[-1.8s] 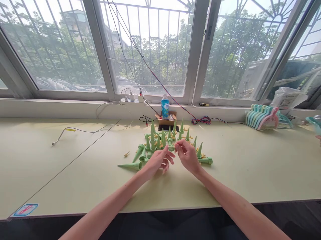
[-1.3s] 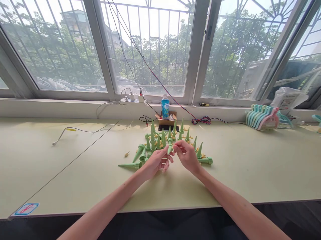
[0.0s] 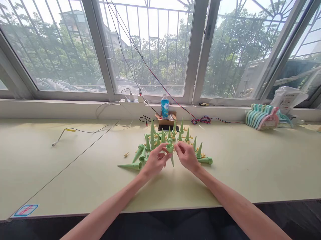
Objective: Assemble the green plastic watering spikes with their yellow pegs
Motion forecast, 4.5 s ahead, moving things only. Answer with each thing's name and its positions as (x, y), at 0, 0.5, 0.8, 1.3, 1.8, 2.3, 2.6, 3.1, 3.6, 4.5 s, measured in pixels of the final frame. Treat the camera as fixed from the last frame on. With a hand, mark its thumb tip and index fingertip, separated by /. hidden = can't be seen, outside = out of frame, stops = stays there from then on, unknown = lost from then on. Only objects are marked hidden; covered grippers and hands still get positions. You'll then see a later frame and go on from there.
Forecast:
left hand: (173, 154)/(171, 147) (173, 150)/(170, 151) (167, 144)/(167, 160) (165, 144)/(169, 166) (165, 143)/(171, 165) (165, 145)/(176, 164) (167, 146)/(176, 161) (171, 150)/(174, 158) (174, 156)/(170, 157) (168, 146)/(171, 165)

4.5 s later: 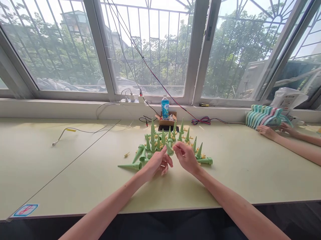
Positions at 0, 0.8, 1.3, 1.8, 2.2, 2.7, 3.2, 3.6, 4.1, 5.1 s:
left hand: (168, 146)/(171, 165) (171, 149)/(171, 158) (175, 157)/(170, 152) (173, 154)/(171, 148) (168, 146)/(172, 161) (167, 145)/(175, 159) (171, 150)/(170, 157) (175, 155)/(171, 156) (173, 155)/(174, 154) (169, 148)/(173, 163)

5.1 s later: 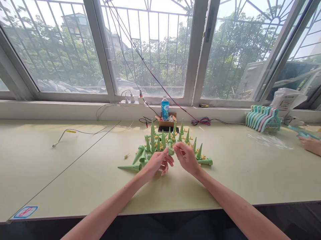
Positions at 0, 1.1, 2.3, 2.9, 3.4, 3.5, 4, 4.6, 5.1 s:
left hand: (169, 149)/(173, 164) (172, 155)/(171, 151) (169, 148)/(172, 159) (173, 153)/(171, 157) (173, 155)/(172, 153) (173, 155)/(173, 153) (172, 155)/(174, 154) (170, 149)/(173, 160) (173, 154)/(170, 159)

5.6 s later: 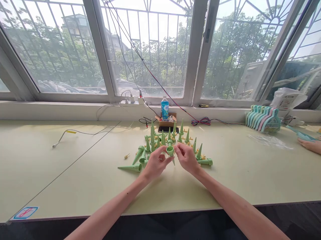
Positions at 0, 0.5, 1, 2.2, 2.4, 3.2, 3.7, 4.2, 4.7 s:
left hand: (174, 157)/(171, 153) (170, 149)/(171, 159) (167, 147)/(174, 161) (172, 155)/(172, 153) (171, 156)/(173, 153) (169, 149)/(168, 156) (170, 151)/(171, 161) (174, 157)/(170, 158) (173, 156)/(172, 153)

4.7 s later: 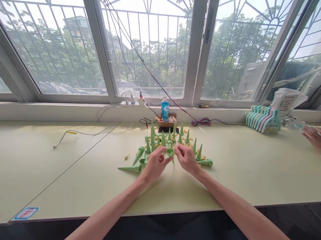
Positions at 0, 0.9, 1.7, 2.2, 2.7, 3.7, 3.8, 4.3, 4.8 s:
left hand: (173, 156)/(172, 153) (167, 146)/(173, 161) (173, 156)/(169, 159) (173, 157)/(172, 156) (171, 157)/(172, 157) (170, 154)/(172, 152) (170, 154)/(172, 153) (169, 153)/(172, 147) (170, 152)/(171, 152)

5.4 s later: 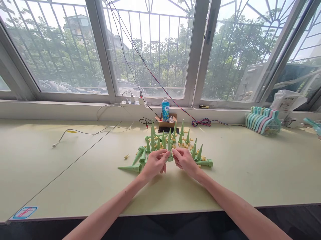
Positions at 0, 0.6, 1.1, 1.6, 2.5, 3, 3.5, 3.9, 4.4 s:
left hand: (171, 153)/(169, 160) (170, 151)/(171, 159) (169, 152)/(170, 159) (171, 153)/(170, 161) (171, 158)/(168, 165) (171, 156)/(163, 165) (170, 154)/(170, 163) (171, 152)/(170, 159) (170, 150)/(169, 157)

